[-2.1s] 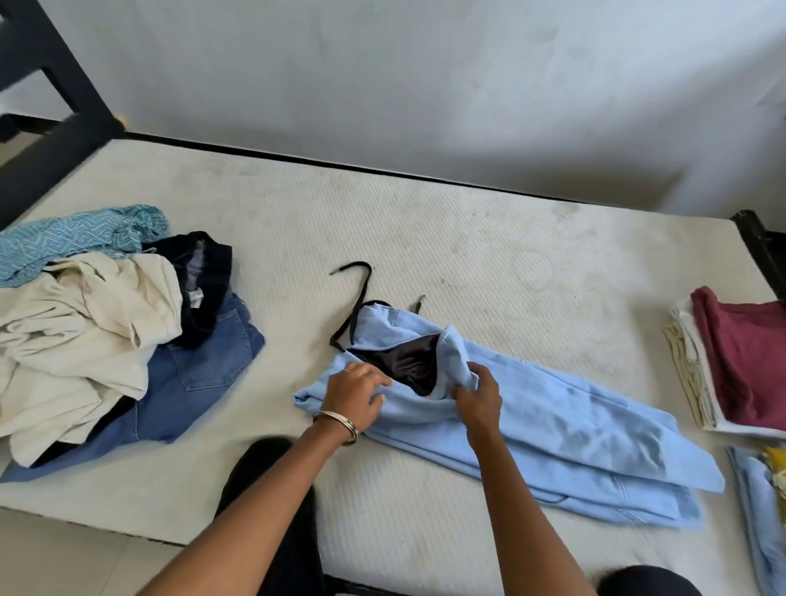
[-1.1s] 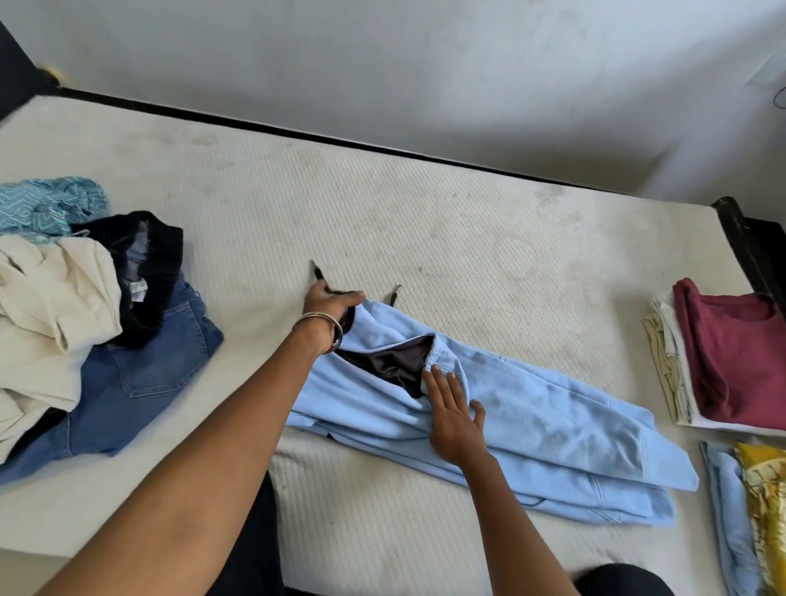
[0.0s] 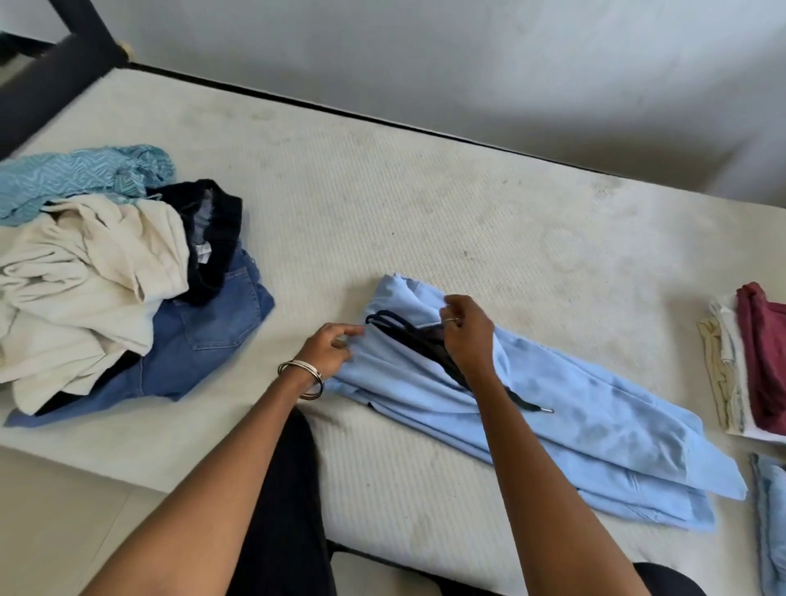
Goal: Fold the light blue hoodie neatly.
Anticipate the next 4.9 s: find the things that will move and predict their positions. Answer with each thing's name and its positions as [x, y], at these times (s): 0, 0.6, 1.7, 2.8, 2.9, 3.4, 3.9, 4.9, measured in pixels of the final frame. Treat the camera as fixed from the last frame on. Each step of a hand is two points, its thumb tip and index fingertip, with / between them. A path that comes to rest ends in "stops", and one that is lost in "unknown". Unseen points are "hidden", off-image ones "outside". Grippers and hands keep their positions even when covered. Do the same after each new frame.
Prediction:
light blue hoodie: [522, 406] [464, 401] [519, 383] [519, 397] [520, 396] [523, 399] [522, 394] [617, 432]
left hand: [349, 355]/[364, 332] [392, 351]/[370, 305] [398, 350]/[389, 313] [398, 307]/[379, 304] [399, 313]/[380, 308] [407, 341]/[376, 320] [409, 339]/[393, 328] [601, 338]/[575, 316]
right hand: [444, 309]/[445, 300] [386, 268]/[392, 274] [389, 315]/[374, 309] [533, 377]/[533, 385] [532, 398]/[534, 397] [524, 388]/[541, 377] [542, 383]/[576, 355] [624, 373]/[583, 382]

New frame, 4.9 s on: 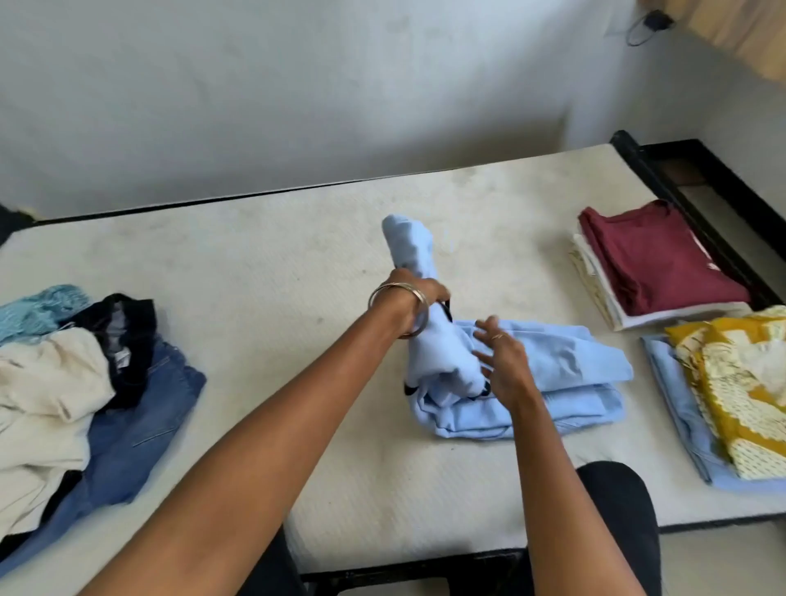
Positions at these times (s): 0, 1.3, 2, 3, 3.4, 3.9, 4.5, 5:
light blue hoodie: [491, 362] [548, 366] [485, 366] [427, 412] [431, 414] [433, 412] [436, 407] [443, 428]
left hand: [448, 294]/[429, 285] [496, 347]/[435, 329] [395, 345]/[424, 349] [410, 330]/[389, 346] [383, 325]/[385, 339] [407, 318]/[395, 329] [414, 356]/[395, 364] [406, 387]/[410, 406]
right hand: [490, 315]/[469, 336] [582, 378]/[622, 438] [514, 362]/[532, 356] [488, 341]/[491, 362] [517, 347]/[514, 360] [513, 344]/[514, 337] [499, 365]/[505, 400] [492, 392]/[490, 416]

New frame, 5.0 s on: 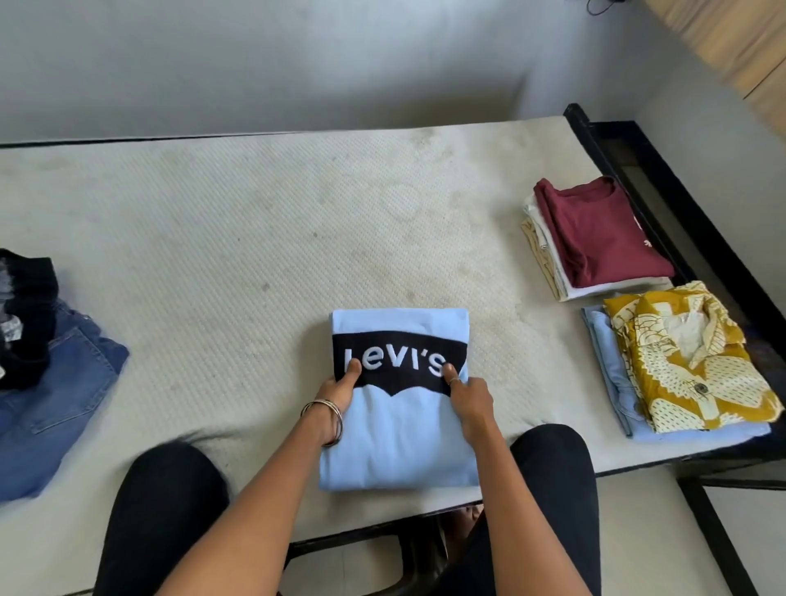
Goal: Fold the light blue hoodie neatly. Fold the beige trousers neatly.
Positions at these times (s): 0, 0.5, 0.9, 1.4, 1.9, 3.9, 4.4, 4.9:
light blue hoodie: [399, 399] [539, 180] [529, 183] [518, 194] hidden hidden hidden hidden
beige trousers: hidden hidden hidden hidden outside [48, 359] [68, 471] [238, 426]
left hand: [360, 359]/[364, 376] [470, 219]/[453, 216] [472, 260]/[440, 232] [445, 276]/[420, 256] [234, 318]/[249, 314] [68, 244]/[78, 250] [190, 208]/[218, 171] [220, 311]/[184, 226]
right hand: [446, 361]/[444, 384] [531, 198]/[531, 211] [490, 258]/[504, 237] [482, 270]/[500, 259] [345, 293]/[327, 280] [341, 357]/[337, 364] unknown

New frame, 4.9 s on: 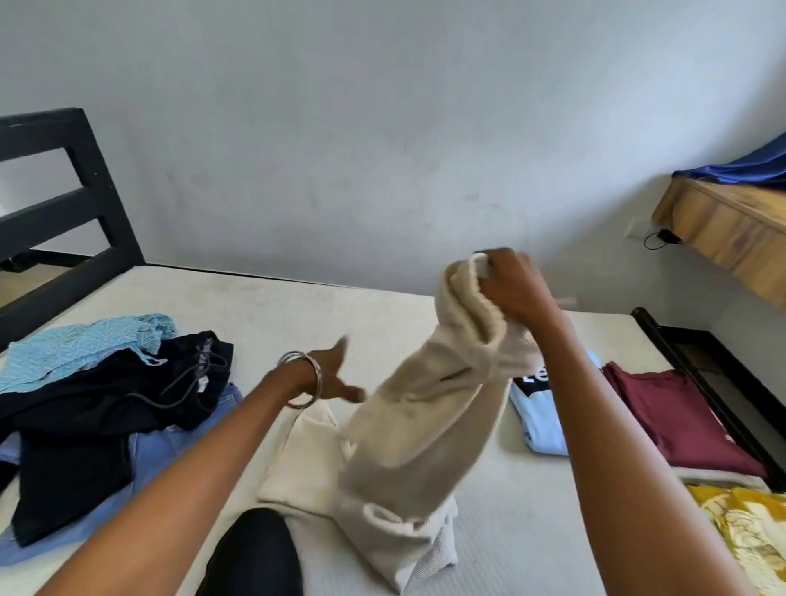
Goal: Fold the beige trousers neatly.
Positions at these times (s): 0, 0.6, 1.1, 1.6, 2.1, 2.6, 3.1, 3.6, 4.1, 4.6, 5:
beige trousers: [405, 442] [440, 451] [418, 486] [407, 488] [401, 491] [410, 480] [413, 470] [447, 433] [445, 426] [439, 453] [439, 473]
left hand: [380, 386]/[366, 333] [456, 317]/[441, 284] [407, 392]/[438, 382] [380, 413]/[430, 403] [360, 407]/[418, 430] [392, 386]/[401, 377] [367, 352]/[404, 360] [373, 308]/[347, 306] [365, 267]/[360, 264] [335, 347]/[359, 346] [412, 434]/[418, 382]
right hand: [458, 279]/[465, 271] [451, 301]/[453, 274] [475, 404]/[480, 397] [442, 489]/[436, 491] [433, 462]/[437, 442] [465, 405]/[457, 399] [469, 506]/[481, 463] [570, 324]/[580, 317] [603, 330]/[608, 318] [584, 388]/[558, 382] [525, 376]/[497, 372]

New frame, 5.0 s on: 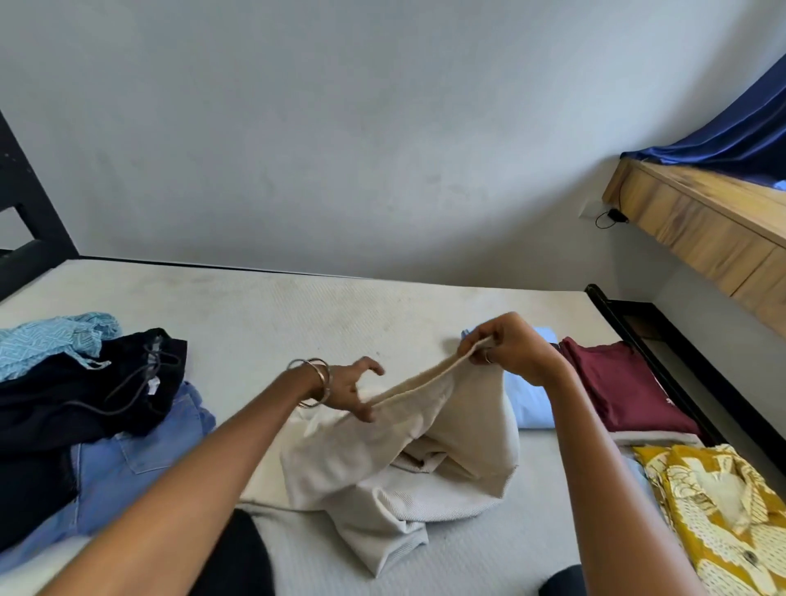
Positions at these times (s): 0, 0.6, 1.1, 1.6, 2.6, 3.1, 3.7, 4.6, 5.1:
beige trousers: [405, 465] [407, 449] [397, 426] [400, 409] [414, 395] [406, 403] [439, 393] [468, 240] [435, 281]
left hand: [378, 425]/[383, 372] [409, 374]/[397, 362] [399, 239]/[418, 223] [465, 184]/[468, 174] [434, 189]/[456, 167] [452, 189]/[471, 166] [399, 207]/[416, 206] outside outside
right hand: [487, 360]/[460, 358] [474, 318]/[462, 303] [449, 339]/[436, 308] [400, 307]/[475, 251] [494, 287]/[505, 274] [415, 308]/[466, 278] [513, 250]/[522, 247] [619, 140]/[637, 132] [522, 260]/[554, 240]

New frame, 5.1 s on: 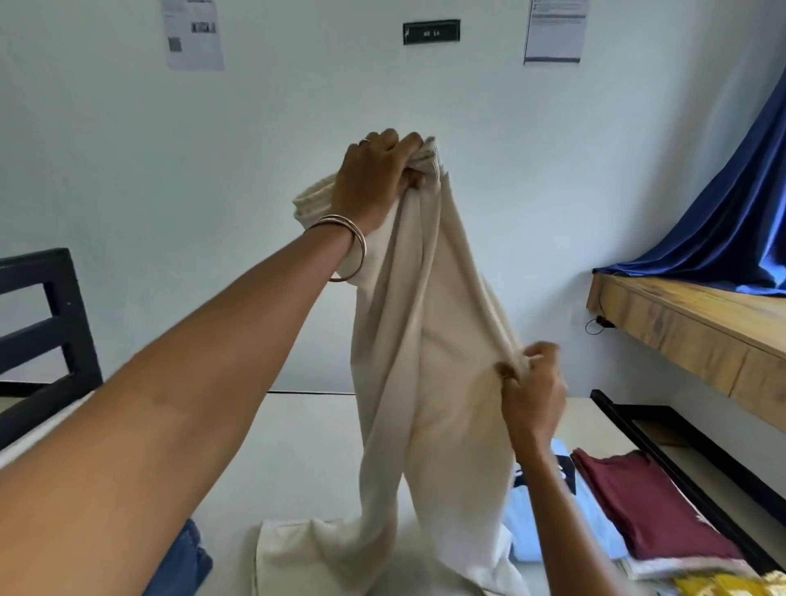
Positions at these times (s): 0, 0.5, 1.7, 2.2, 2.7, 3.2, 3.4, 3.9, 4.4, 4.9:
beige trousers: [424, 399] [403, 400] [411, 398] [373, 414] [386, 391] [508, 387] [502, 427] [392, 543] outside outside
left hand: [418, 170]/[408, 151] [419, 182]/[416, 162] [440, 174]/[433, 155] [376, 173]/[368, 156] [344, 145]/[327, 134] [315, 224]/[300, 222] [327, 270]/[310, 272] [164, 482]/[169, 467] [196, 591]/outside outside
right hand: [500, 376]/[522, 359] [454, 443]/[448, 438] [457, 397]/[464, 383] [423, 482]/[416, 487] [430, 428]/[429, 432] [584, 345]/[582, 359] [563, 390]/[569, 393] outside outside [441, 559]/[438, 552]

